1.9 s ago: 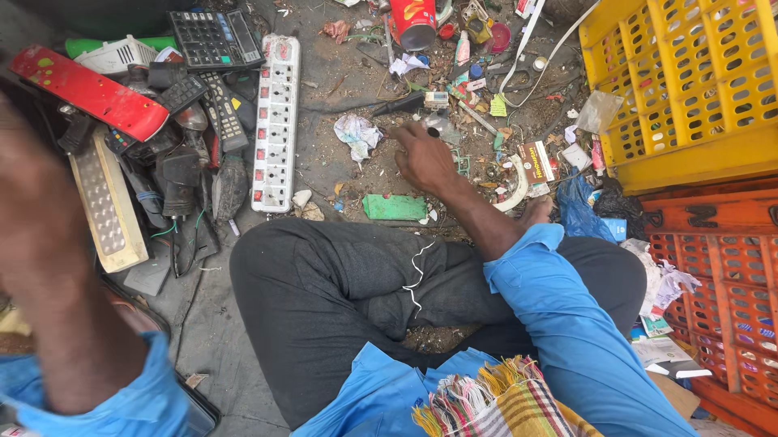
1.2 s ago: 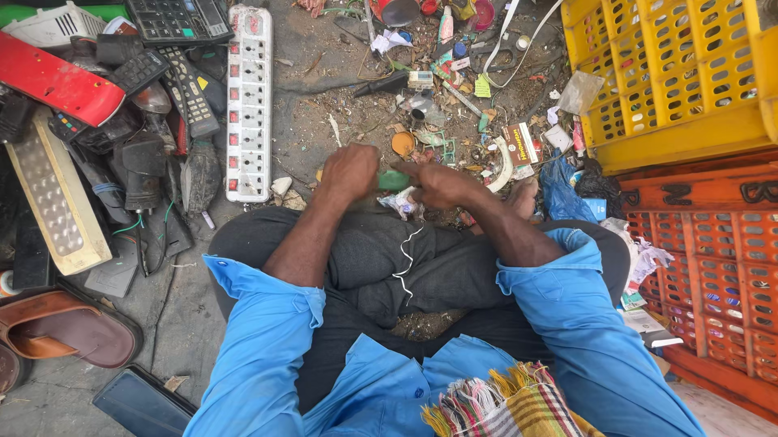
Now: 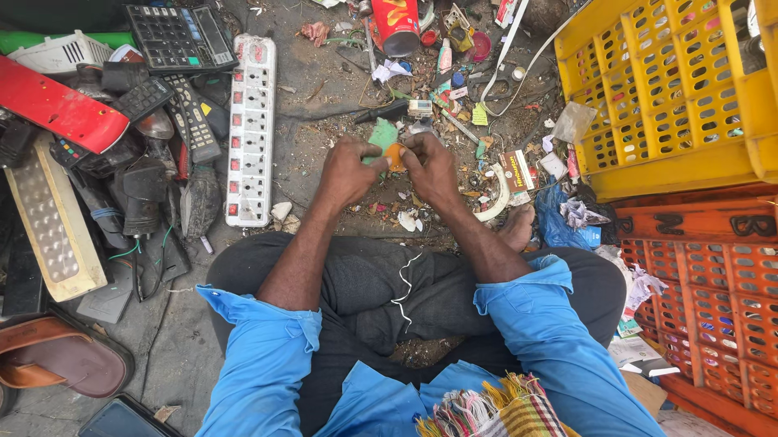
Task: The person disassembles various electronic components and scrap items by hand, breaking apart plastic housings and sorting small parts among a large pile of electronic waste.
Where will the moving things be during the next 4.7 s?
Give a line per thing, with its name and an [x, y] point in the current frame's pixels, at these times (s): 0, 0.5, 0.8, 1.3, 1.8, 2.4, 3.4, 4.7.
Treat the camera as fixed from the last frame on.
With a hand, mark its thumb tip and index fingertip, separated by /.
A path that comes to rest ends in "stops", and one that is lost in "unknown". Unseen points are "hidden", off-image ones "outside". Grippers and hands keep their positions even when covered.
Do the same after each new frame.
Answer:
flat green rectangular piece: [382, 137] [376, 142] [407, 189] [387, 193] stops
orange plastic disc: [394, 155] [462, 124] hidden hidden hidden hidden hidden hidden
small beige electrical component: [419, 107] [419, 107] [419, 107] [414, 108] [419, 163] [415, 164] hidden hidden
grey pen-like tube: [459, 126] [459, 126] [459, 126] [459, 126] [459, 126] [459, 126] [459, 126] [514, 61]
clear plastic scrap: [419, 127] [419, 127] [419, 127] hidden hidden hidden [376, 131] [353, 132]
left hand: [382, 165]/[375, 155] [376, 163]/[373, 154] [381, 194]/[392, 188] [381, 154]/[373, 134] [411, 167]/[413, 141] [404, 172]/[401, 135] [367, 127]/[370, 142] [344, 117]/[345, 140]
right hand: [403, 150]/[408, 145] [466, 127]/[471, 122] [472, 113]/[478, 98] [432, 111]/[423, 111] [430, 155]/[428, 150] [411, 169]/[414, 148] [394, 142]/[398, 134] [508, 99]/[512, 73]

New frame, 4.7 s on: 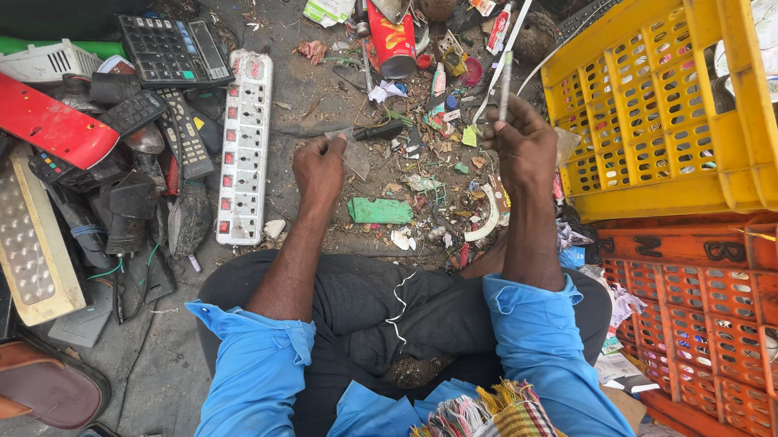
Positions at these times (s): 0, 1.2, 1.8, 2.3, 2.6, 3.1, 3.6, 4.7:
flat green rectangular piece: [379, 211] [379, 211] [379, 211] [379, 211] [379, 211] [379, 211] [400, 212] [596, 244]
long black plastic piece: [379, 131] [379, 131] [388, 134] [401, 191] [405, 179] hidden hidden hidden
clear plastic scrap: [350, 153] [323, 167] [325, 152] hidden hidden hidden hidden hidden
curved white plastic strip: [491, 216] [491, 216] [491, 216] [491, 216] [491, 216] [491, 216] [491, 216] [402, 180]
left hand: [340, 138]/[340, 159] [290, 124]/[301, 128] [312, 125]/[322, 131] [392, 161]/[404, 179] [375, 157]/[387, 160] [383, 188]/[374, 179] [395, 210]/[396, 202] [415, 213]/[408, 182]
right hand: [498, 122]/[502, 99] outside [395, 141]/[397, 129] [395, 185]/[393, 171] [390, 192]/[394, 177] outside [425, 231]/[428, 200] [450, 168]/[451, 155]

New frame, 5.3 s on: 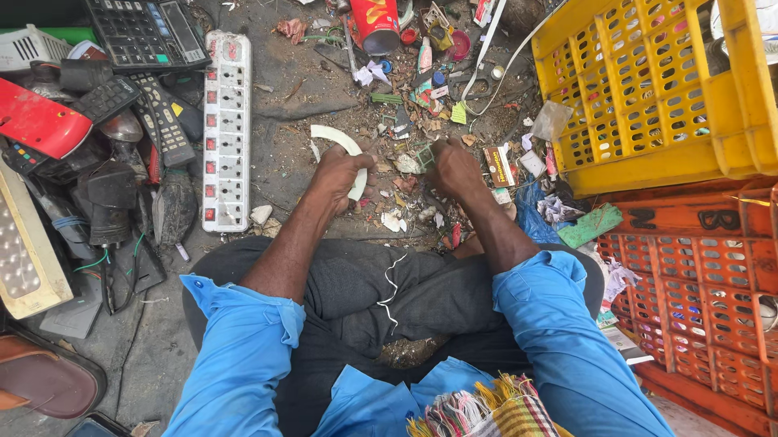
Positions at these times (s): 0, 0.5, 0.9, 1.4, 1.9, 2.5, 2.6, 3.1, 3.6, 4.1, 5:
curved white plastic strip: [349, 146] [310, 127] [305, 121] [305, 120] [301, 114] [234, 96] [237, 94] [253, 92] [276, 92] [288, 91] [298, 96]
green plastic lattice piece: [427, 158] [338, 137] [334, 123] [323, 122] [316, 110] [254, 80] [256, 78] [273, 75] [300, 85] [316, 104] [319, 101]
ribbed green plastic piece: [385, 98] [385, 98] [385, 98] hidden hidden [295, 117] [287, 115] [284, 125] [306, 132] [318, 147] [322, 147]
yellow plastic cap: hidden hidden hidden hidden hidden hidden hidden hidden hidden [390, 108] [435, 115]
small white squeeze tube: [424, 56] [424, 56] [424, 56] [424, 56] [424, 56] [424, 56] [424, 56] [424, 56] [394, 107] [389, 151] [389, 151]
left hand: [376, 160]/[368, 149] [336, 137]/[331, 131] [316, 108]/[324, 110] [311, 108]/[315, 108] [316, 102]/[311, 101] [236, 74]/[241, 73] [238, 74]/[242, 72] [260, 71]/[268, 72] [295, 79]/[297, 80] [310, 94]/[311, 92] [323, 100]/[323, 102]
right hand: [432, 169]/[434, 161] [376, 119]/[380, 105] [366, 117]/[370, 110] [407, 79]/[399, 71] [375, 71]/[377, 59] [296, 114]/[305, 109] [290, 119]/[305, 114] [422, 8]/outside [377, 81]/[393, 51] [415, 140]/[419, 131] [440, 98]/[435, 93]

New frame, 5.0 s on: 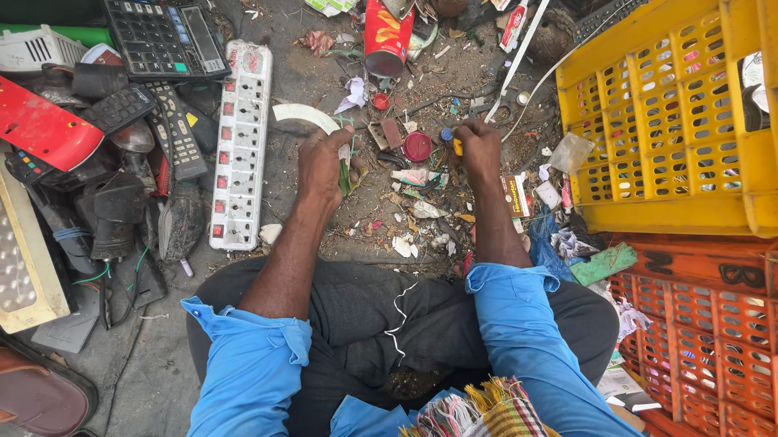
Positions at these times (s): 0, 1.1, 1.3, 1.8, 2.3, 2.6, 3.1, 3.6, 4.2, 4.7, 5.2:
curved white plastic strip: [321, 118] [281, 104] [281, 106] [351, 154] [326, 146] [219, 148] hidden hidden hidden hidden hidden
green plastic lattice piece: [345, 131] [316, 103] [315, 107] [339, 136] [362, 162] [279, 141] hidden hidden hidden hidden hidden
ribbed green plastic piece: [344, 177] [360, 189] hidden hidden hidden hidden hidden hidden hidden hidden hidden
bright blue bottle cap: hidden [319, 158] [318, 162] [372, 213] [359, 203] [284, 187] hidden hidden hidden hidden hidden
dark blue bottle cap: [446, 134] [319, 136] [321, 141] [383, 201] [369, 193] [288, 178] hidden hidden hidden hidden hidden
red bottle cap: [381, 102] hidden hidden hidden [349, 186] [265, 173] [55, 290] [59, 342] [62, 393] hidden hidden
yellow plastic cap: [458, 146] [409, 157] [417, 166] [417, 166] [417, 166] [417, 166] [417, 166] [417, 166] [417, 166] [417, 166] [449, 144]
left hand: [349, 131]/[348, 131] [309, 105]/[318, 106] [305, 106]/[321, 108] [372, 159]/[387, 174] [341, 145]/[361, 151] [261, 139]/[268, 135] [131, 217]/[111, 206] [42, 311]/[11, 305] [85, 378]/[45, 385] [101, 225]/[96, 230] [374, 181]/[365, 166]
right hand: [466, 130]/[461, 123] [420, 137]/[415, 124] [367, 188]/[376, 182] [417, 189]/[413, 180] [389, 209]/[404, 150] [446, 226]/[455, 197] [410, 240]/[411, 210] [407, 244]/[408, 214] [412, 243]/[413, 215] [421, 223]/[422, 200] [444, 147]/[445, 138]

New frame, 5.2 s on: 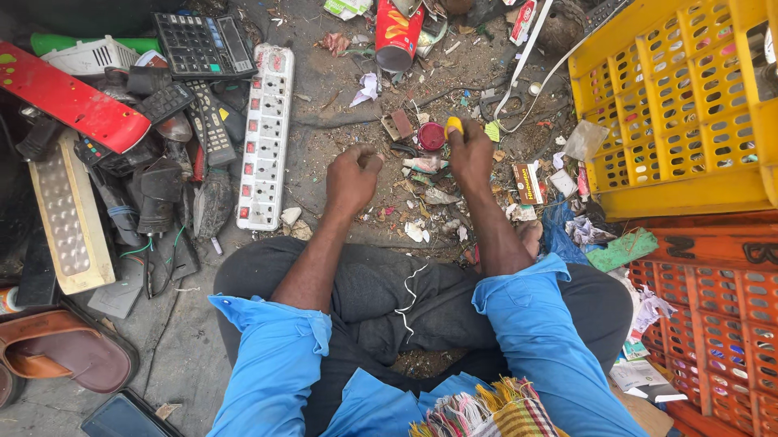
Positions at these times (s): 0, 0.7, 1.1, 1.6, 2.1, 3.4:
round magenta lid: [430, 136] [365, 162] [343, 145] [317, 135] [329, 136] [403, 202]
yellow plastic cap: [453, 126] hidden hidden hidden [331, 152] [411, 220]
small brown plastic housing: [401, 124] [397, 119] [382, 138] [392, 126] [376, 221] [376, 221]
beige socket plate: [389, 127] [383, 124] [359, 135] [369, 137] stops
left hand: [380, 162]/[372, 148] [358, 128]/[355, 135] [337, 125]/[340, 129] [324, 120]/[325, 122] [298, 102]/[323, 105] [345, 116]/[359, 131]
right hand: [448, 130]/[449, 122] [395, 140]/[403, 124] [374, 141]/[393, 107] [388, 132]/[411, 91] [391, 149]/[397, 142] [409, 179]/[402, 182]

